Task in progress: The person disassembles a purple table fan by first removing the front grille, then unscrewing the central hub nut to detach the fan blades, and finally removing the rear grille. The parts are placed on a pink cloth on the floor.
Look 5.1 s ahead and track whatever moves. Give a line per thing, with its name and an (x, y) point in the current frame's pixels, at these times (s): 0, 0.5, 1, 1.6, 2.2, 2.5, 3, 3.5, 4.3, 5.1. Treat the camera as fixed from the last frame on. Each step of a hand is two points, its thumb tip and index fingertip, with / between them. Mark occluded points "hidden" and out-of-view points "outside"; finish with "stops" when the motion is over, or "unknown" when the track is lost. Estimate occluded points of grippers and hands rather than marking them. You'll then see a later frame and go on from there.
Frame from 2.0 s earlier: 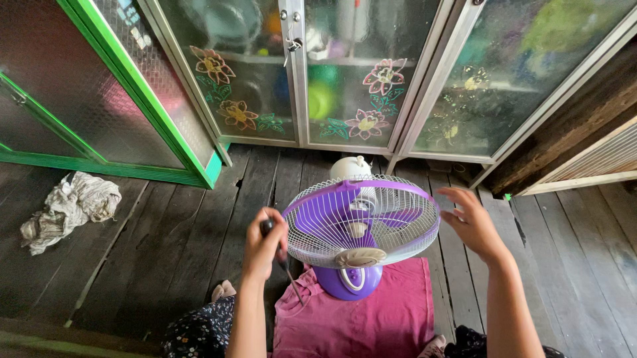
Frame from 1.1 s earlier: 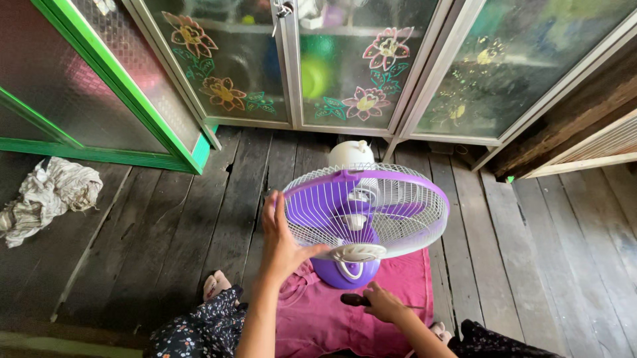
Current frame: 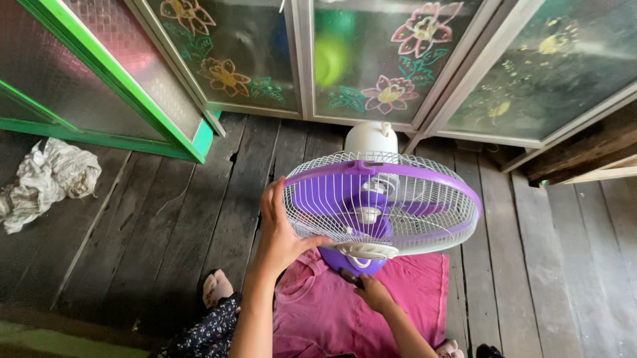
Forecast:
purple table fan: (368, 204) (377, 228) (377, 247) (360, 232) (360, 230) stops
white wire front grille: (370, 235) (389, 258) (419, 273) (369, 263) (371, 262) stops
dark-handled screwdriver: (355, 281) (501, 260) (300, 232) (258, 200) (279, 189) stops
left hand: (332, 242)/(280, 179) (348, 231)/(308, 182) (271, 264)/(277, 208) (208, 209)/(200, 196) (237, 190)/(236, 182) (240, 192)/(231, 181) (233, 194)/(239, 191) (241, 188)/(242, 187) (245, 187)/(252, 200) (240, 201)/(246, 190)
right hand: (353, 289)/(358, 276) (499, 255)/(492, 256) (313, 245)/(302, 214) (398, 184)/(398, 169) (397, 187)/(398, 174) (398, 190)/(399, 176) (399, 190)/(401, 176) (396, 189)/(397, 176) stops

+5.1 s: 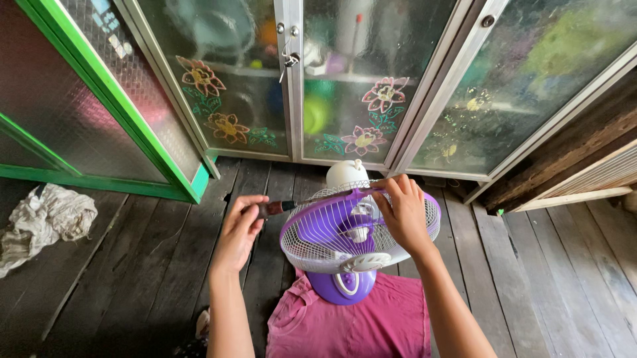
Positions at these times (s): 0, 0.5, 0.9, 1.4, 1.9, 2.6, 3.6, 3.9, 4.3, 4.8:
left hand: (257, 213)/(260, 205) (250, 202)/(256, 208) (251, 210)/(256, 202) (254, 221)/(253, 208) (249, 206)/(255, 205) (258, 219)/(260, 210) (259, 226)/(264, 213) (253, 209)/(266, 218) (265, 225)/(265, 212) (259, 211)/(267, 221)

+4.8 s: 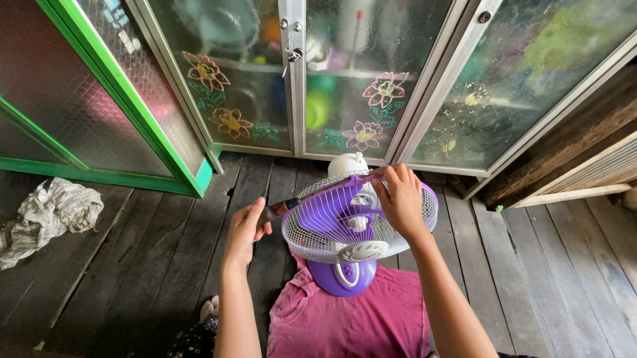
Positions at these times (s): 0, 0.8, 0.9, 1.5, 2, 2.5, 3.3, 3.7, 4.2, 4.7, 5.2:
dark-handled screwdriver: (290, 204) (277, 218) (266, 230) (360, 310) (354, 296) (350, 296) (345, 297) stops
left hand: (261, 200)/(269, 211) (256, 223)/(262, 226) (248, 235)/(254, 237) (345, 301)/(341, 304) (330, 297)/(331, 293) (328, 296)/(329, 296) (272, 234)/(264, 229) (364, 161)/(362, 157) (365, 168)/(360, 166) stops
right hand: (372, 182)/(374, 175) (372, 183)/(374, 172) (377, 186)/(380, 170) (384, 316)/(378, 315) (373, 303)/(371, 305) (360, 285)/(359, 283) (421, 255)/(423, 251) (409, 210)/(417, 203) (382, 190)/(397, 176) (384, 200)/(399, 180) (383, 201)/(397, 181)

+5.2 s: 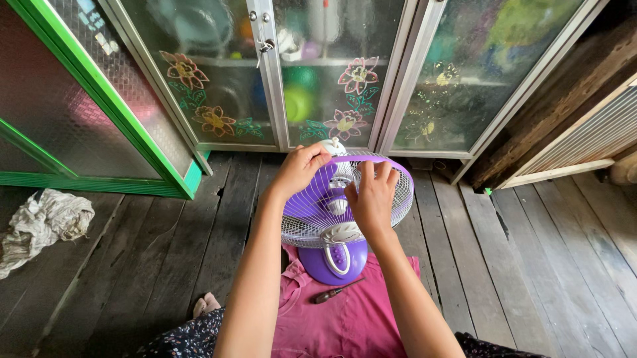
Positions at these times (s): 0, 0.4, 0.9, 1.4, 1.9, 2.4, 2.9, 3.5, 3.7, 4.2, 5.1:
white wire front grille: (340, 224) (340, 225) (340, 225) (338, 234) (347, 247) (365, 269) (361, 297) (338, 298) (332, 296) (390, 294) (411, 252)
pink cloth: (343, 312) (343, 312) (343, 312) (343, 312) (343, 312) (343, 312) (343, 312) (343, 312) (343, 312) (339, 296) (354, 290)
left hand: (331, 155)/(328, 155) (331, 158)/(329, 158) (332, 160)/(329, 160) (318, 163)/(314, 147) (258, 250)/(273, 256) (296, 292)/(295, 264) (301, 320)/(295, 291) (288, 313)/(284, 298) (280, 296)/(280, 297) (291, 268)/(286, 262) (296, 253)/(291, 251)
right hand: (351, 186)/(361, 165) (352, 190)/(363, 169) (357, 203)/(366, 184) (365, 222)/(374, 188) (378, 248)/(388, 214) (435, 286)/(428, 254) (431, 280)/(437, 269) (399, 287)/(396, 283) (391, 287)/(388, 281) (443, 276)/(439, 273) (380, 245)/(380, 243)

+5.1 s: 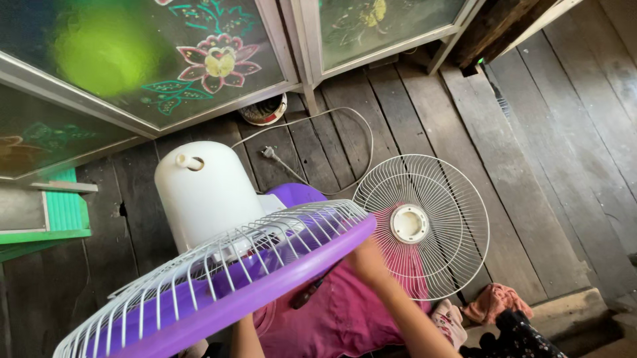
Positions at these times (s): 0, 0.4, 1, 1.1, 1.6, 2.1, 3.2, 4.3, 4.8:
purple table fan: (239, 249) (250, 245) (194, 192) (190, 188) (211, 214) (200, 221) stops
white wire front grille: (411, 225) (411, 225) (411, 225) (411, 225) (411, 225) (411, 225) (411, 225) (308, 285) (282, 303)
dark-handled screwdriver: (314, 288) (314, 288) (314, 288) (314, 288) (314, 288) (314, 288) (327, 298) hidden (354, 309)
pink cloth: (333, 303) (337, 319) (310, 302) (304, 304) (312, 311) (314, 305) (309, 299) stops
left hand: (250, 269)/(244, 267) (243, 273)/(239, 273) (213, 297)/(210, 302) (208, 299)/(199, 298) (258, 351)/(254, 328) outside/(298, 351) (311, 296)/(312, 292) (263, 327)/(259, 307) (241, 346)/(233, 325)
right hand: (351, 241)/(350, 236) (297, 242)/(297, 234) (248, 223)/(251, 209) (242, 225)/(240, 214) (252, 238)/(248, 226) (355, 297)/(348, 286) (325, 317)/(318, 299) outside (366, 324)/(365, 311)

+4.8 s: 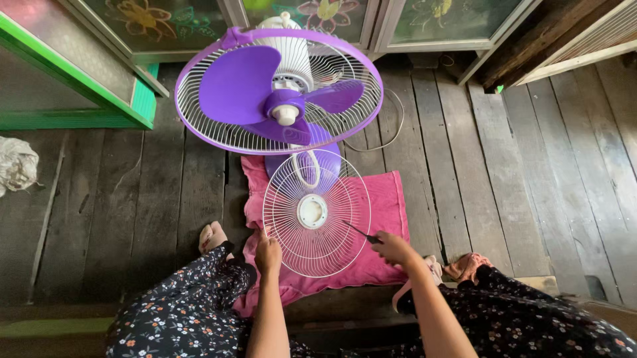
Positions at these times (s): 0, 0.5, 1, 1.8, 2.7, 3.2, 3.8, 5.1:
white wire front grille: (314, 212) (314, 215) (319, 214) (319, 213) (323, 208) (328, 207) (336, 208) (335, 209)
dark-handled screwdriver: (366, 236) (349, 239) (351, 236) (350, 233) (354, 233) (356, 230) (359, 244) (359, 243)
left hand: (271, 240)/(265, 226) (273, 233)/(271, 226) (280, 230)/(281, 220) (277, 232)/(278, 221) (281, 232)/(284, 215) (291, 215)/(289, 209) (297, 216)/(295, 205) (295, 218)/(294, 206)
right hand: (374, 248)/(374, 242) (357, 247)/(359, 245) (358, 246)/(362, 242) (359, 246)/(361, 243) (365, 239)/(364, 249) (363, 241)/(370, 241) (362, 249)/(363, 254) (364, 255)/(375, 248)

